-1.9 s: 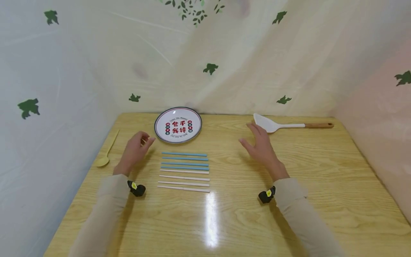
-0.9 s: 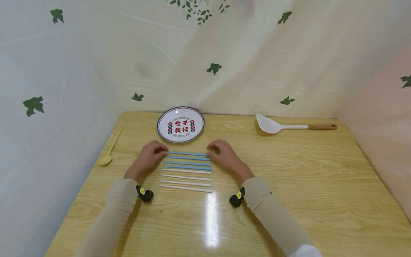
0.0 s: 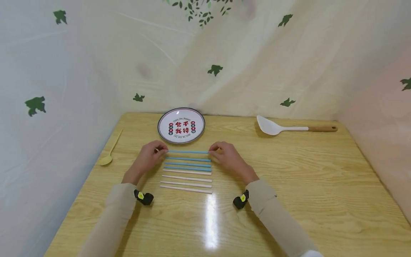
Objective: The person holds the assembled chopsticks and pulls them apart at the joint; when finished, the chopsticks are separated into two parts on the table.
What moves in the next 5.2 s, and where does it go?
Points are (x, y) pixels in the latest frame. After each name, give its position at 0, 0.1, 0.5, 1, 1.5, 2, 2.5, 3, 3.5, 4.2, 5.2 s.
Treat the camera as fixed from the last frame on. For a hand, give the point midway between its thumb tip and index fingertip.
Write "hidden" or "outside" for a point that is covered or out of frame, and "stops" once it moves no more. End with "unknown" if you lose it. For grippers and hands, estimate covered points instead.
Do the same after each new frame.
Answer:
blue chopstick tip half: (177, 152) (178, 151) (186, 153) (195, 156) (197, 156) (201, 154) (160, 141) (202, 142) (224, 144) (233, 147) (234, 147)
blue chopstick handle half: (200, 152) (201, 152) (208, 151) (216, 156) (218, 156) (222, 155) (271, 149) (270, 148) (264, 147) (259, 148) (259, 148)
left hand: (168, 150) (169, 149) (185, 154) (201, 157) (205, 157) (207, 155) (168, 142) (207, 142) (227, 143) (235, 147) (236, 146)
right hand: (209, 153) (211, 151) (216, 150) (211, 154) (213, 156) (216, 155) (265, 148) (265, 146) (258, 146) (254, 148) (252, 148)

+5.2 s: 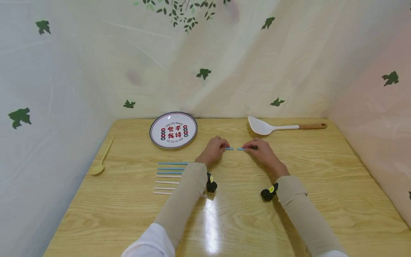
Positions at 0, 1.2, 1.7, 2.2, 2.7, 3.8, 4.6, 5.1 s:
blue chopstick tip half: (169, 163) (169, 163) (169, 163) (169, 163) (169, 163) (172, 163) (181, 163) (181, 162)
left hand: (228, 148) (226, 141) (210, 145) (185, 154) (167, 160) (168, 161) (186, 162) (189, 161)
right hand: (244, 149) (240, 145) (230, 148) (220, 152) (207, 158) (202, 162) (198, 160) (197, 161)

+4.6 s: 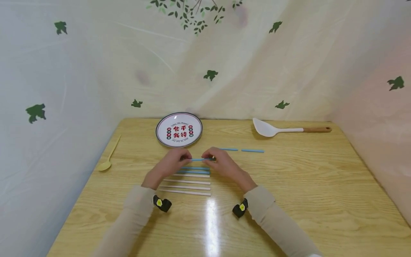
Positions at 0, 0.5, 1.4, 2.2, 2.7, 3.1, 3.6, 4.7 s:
blue chopstick tip half: (187, 161) (188, 160) (151, 149) (200, 153) (223, 154) (228, 156) stops
blue chopstick handle half: (208, 159) (209, 160) (248, 150) (260, 152) (258, 155) (255, 157) (254, 156) (252, 156)
left hand: (192, 161) (195, 160) (158, 149) (206, 152) (226, 154) (230, 155) stops
right hand: (203, 159) (202, 161) (239, 150) (253, 152) (254, 154) (252, 156) stops

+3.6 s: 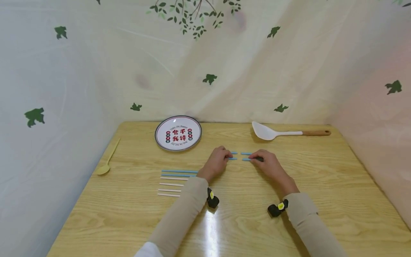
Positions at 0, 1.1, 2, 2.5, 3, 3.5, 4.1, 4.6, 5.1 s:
blue chopstick tip half: (173, 171) (173, 171) (173, 171) (173, 171) (173, 171) (175, 175) (176, 174) (181, 172) (186, 172)
blue chopstick handle half: (192, 172) (192, 172) (192, 172) (192, 172) (192, 172) (195, 177) (196, 176) (202, 173) (206, 176)
left hand: (231, 158) (231, 157) (222, 156) (205, 160) (180, 165) (176, 170) (176, 170) (183, 168) (195, 169)
right hand: (251, 159) (249, 159) (243, 154) (231, 157) (214, 162) (205, 170) (205, 172) (207, 166) (202, 168)

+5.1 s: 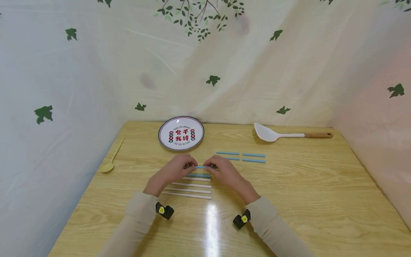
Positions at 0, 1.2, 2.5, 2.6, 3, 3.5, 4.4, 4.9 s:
blue chopstick tip half: (190, 167) (161, 157) (223, 164) (226, 164) (230, 164) stops
blue chopstick handle half: (211, 168) (250, 159) (258, 166) (257, 166) stops
left hand: (197, 168) (170, 159) (227, 163) (229, 164) (232, 163) (232, 164) (232, 163) (217, 159)
right hand: (205, 168) (240, 160) (256, 166) (255, 166) (253, 167) (253, 166) (252, 165) (251, 162)

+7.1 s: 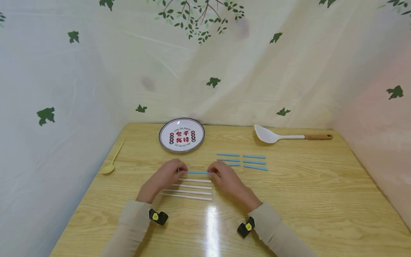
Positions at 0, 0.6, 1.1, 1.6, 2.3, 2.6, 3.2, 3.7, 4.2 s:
blue chopstick tip half: (186, 172) (191, 172) (192, 172) (187, 169) (195, 165) (210, 167) (226, 173) (229, 172) (229, 172)
blue chopstick handle half: (205, 173) (213, 173) (213, 173) (215, 170) (245, 165) (253, 165) (257, 173) stops
left hand: (187, 171) (197, 173) (198, 172) (189, 168) (200, 165) (214, 166) (228, 171) stops
right hand: (209, 173) (204, 174) (206, 173) (214, 170) (239, 165) (250, 165) (255, 173) stops

